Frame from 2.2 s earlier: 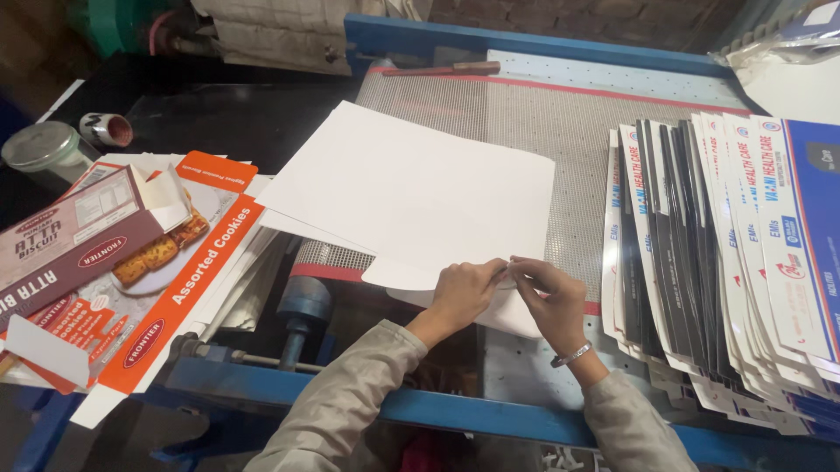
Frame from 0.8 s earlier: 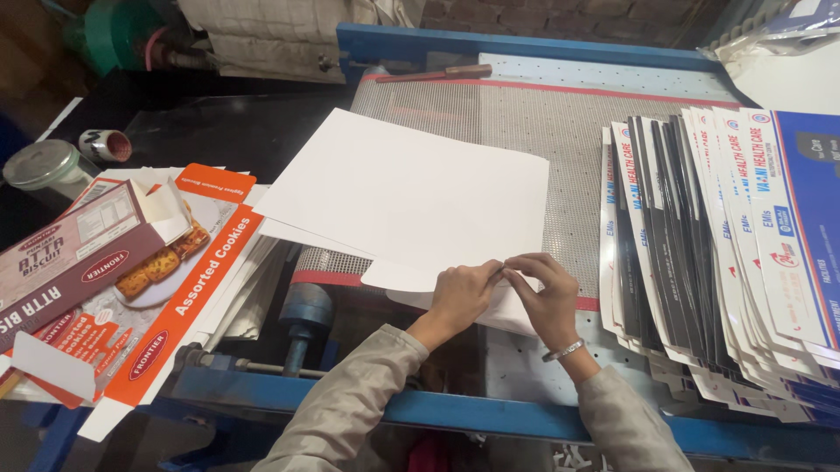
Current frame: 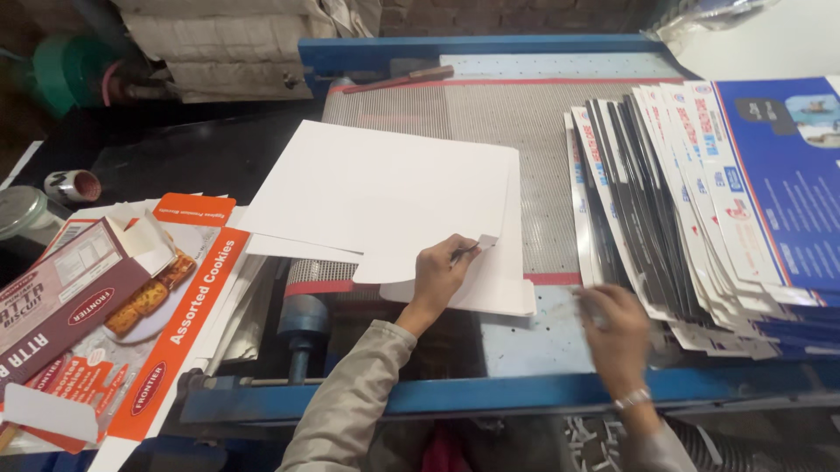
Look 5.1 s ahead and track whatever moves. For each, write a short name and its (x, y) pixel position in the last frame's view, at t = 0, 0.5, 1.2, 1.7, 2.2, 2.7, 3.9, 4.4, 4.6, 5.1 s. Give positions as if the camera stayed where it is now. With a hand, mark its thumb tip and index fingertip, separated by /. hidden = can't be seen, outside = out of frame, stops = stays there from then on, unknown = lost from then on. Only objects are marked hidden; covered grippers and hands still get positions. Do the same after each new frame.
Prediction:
white and blue printed card folder: (390, 201) (388, 200) (401, 198) (401, 197) (401, 196) (403, 194) (457, 162) (664, 166) (818, 169) (818, 169)
left hand: (478, 247)/(473, 245) (482, 260)/(478, 255) (474, 248)/(464, 220) (463, 257)/(466, 226) (468, 250)/(468, 223) (470, 251)/(465, 224) (410, 209)/(364, 168) (468, 341)/(480, 264) (463, 336)/(479, 268) (475, 314)/(480, 270)
right hand: (582, 307)/(581, 290) (489, 267)/(496, 260) (519, 267)/(524, 270) (458, 240)/(459, 216) (462, 240)/(474, 208) (503, 285)/(498, 251) (612, 226)/(608, 214) unknown

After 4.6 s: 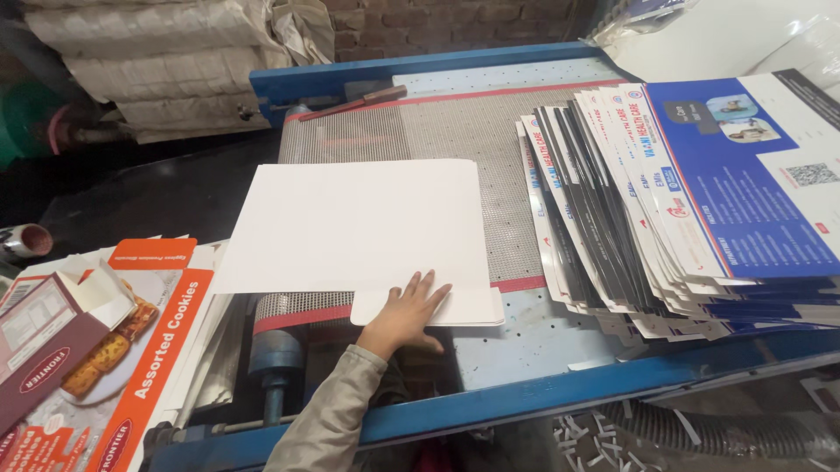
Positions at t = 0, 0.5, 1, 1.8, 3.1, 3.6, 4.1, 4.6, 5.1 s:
white and blue printed card folder: (361, 229) (361, 229) (357, 227) (359, 224) (357, 226) (357, 227) (351, 228) (339, 228) (335, 231)
left hand: (437, 354)/(445, 285) (446, 331)/(446, 286) (449, 343)/(445, 285) (473, 290)/(472, 280) (457, 285)/(465, 272) (453, 276)/(448, 277) (460, 285)/(455, 284) (459, 282)/(454, 281) (459, 278)/(454, 278)

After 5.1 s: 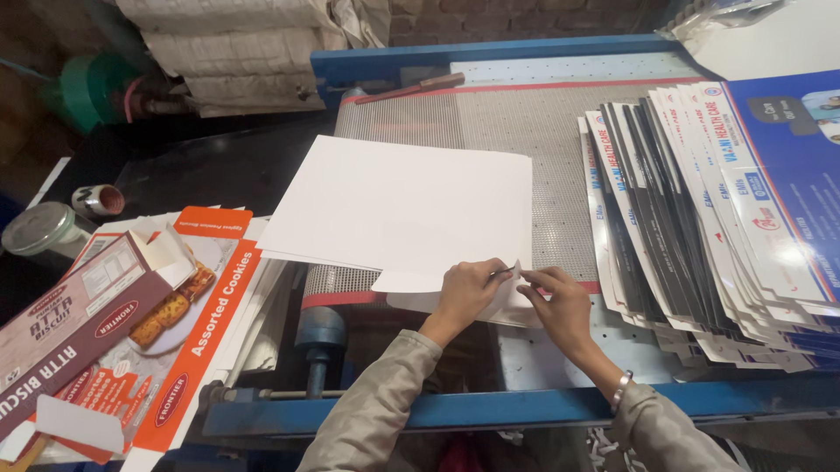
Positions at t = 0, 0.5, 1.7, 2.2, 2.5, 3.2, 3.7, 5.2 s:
white and blue printed card folder: (406, 211) (413, 204) (412, 197) (418, 189) (421, 186) (424, 208) (436, 208) hidden
left hand: (511, 273)/(506, 273) (436, 260)/(415, 249) (450, 252)/(450, 226) (496, 250)/(498, 217) (494, 254)/(497, 216) (507, 272)/(499, 243) (535, 273)/(520, 275) (497, 367)/(521, 286)
right hand: (521, 286)/(524, 274) (539, 276)/(541, 277) (470, 232)/(487, 197) (476, 223)/(488, 190) (474, 254)/(480, 213) (527, 301)/(521, 272) (539, 265)/(540, 265) unknown

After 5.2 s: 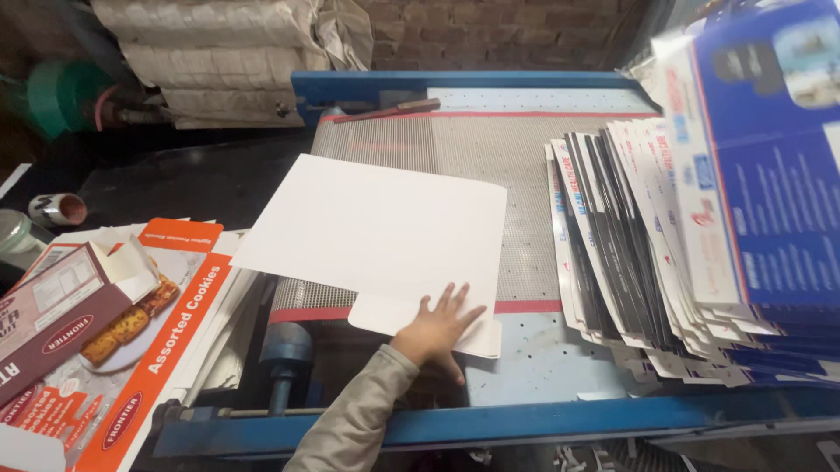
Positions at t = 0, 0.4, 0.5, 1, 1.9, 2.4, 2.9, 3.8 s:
left hand: (455, 382)/(479, 302) (451, 362)/(471, 296) (451, 360)/(469, 295) (457, 365)/(467, 298) (469, 364)/(470, 300) (481, 359)/(480, 306) (486, 329)/(475, 308) (472, 304)/(475, 300)

